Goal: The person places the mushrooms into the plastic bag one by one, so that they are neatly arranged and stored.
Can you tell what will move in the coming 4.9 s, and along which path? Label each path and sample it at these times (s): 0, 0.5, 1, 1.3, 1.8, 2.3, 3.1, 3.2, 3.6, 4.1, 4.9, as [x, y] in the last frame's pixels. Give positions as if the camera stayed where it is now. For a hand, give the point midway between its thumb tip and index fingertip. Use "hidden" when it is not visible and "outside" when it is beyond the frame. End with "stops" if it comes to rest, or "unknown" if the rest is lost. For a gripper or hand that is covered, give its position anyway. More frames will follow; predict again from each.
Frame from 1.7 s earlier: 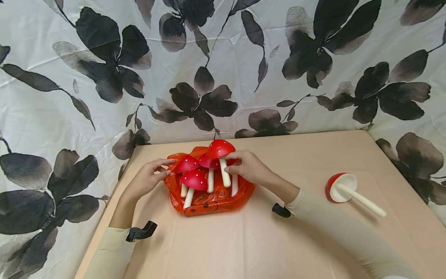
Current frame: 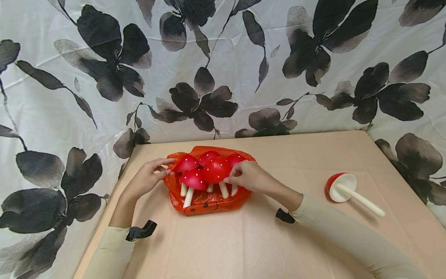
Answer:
red-capped toy mushroom: [217, 174] [218, 174] [212, 178] [213, 180] [213, 190] [211, 191] [209, 195] [208, 196] [206, 197] [203, 193] [213, 188]
red plastic bag: [210, 187] [211, 186] [210, 186] [210, 186] [209, 189] [206, 190] stops
right hand: [227, 183] [214, 167] [211, 173] [208, 174] [199, 182] [197, 186] [197, 189] [199, 191] [197, 193] [203, 188] [230, 204]

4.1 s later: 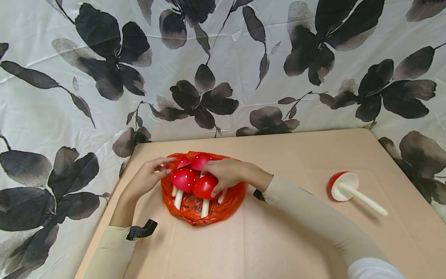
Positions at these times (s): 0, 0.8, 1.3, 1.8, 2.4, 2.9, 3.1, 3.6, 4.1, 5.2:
red-capped toy mushroom: [206, 191] [216, 187] stops
right hand: [205, 187] [232, 202] [241, 206] [248, 197] [290, 180] [322, 172] [330, 173] [347, 172] [350, 182] [356, 182]

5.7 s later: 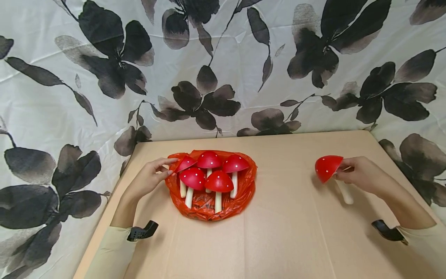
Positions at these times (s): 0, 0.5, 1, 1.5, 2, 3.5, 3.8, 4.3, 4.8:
red-capped toy mushroom: [333, 174] [309, 161] [290, 160] [259, 160] [238, 169] [238, 179] stops
right hand: [334, 174] [310, 160] [289, 160] [258, 160] [237, 168] [239, 181] [239, 184] [242, 204] [249, 202]

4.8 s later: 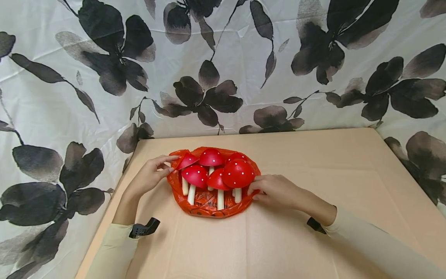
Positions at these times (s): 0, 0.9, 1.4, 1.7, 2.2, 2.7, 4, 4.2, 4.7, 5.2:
red-capped toy mushroom: [238, 179] [244, 181] [242, 184] [243, 184] [248, 184] [248, 186] [243, 186] [242, 186] [245, 188] [248, 187]
right hand: [251, 201] [245, 178] [236, 181] [238, 181] [240, 181] [240, 183] [247, 180] [248, 180] [250, 183] [254, 180]

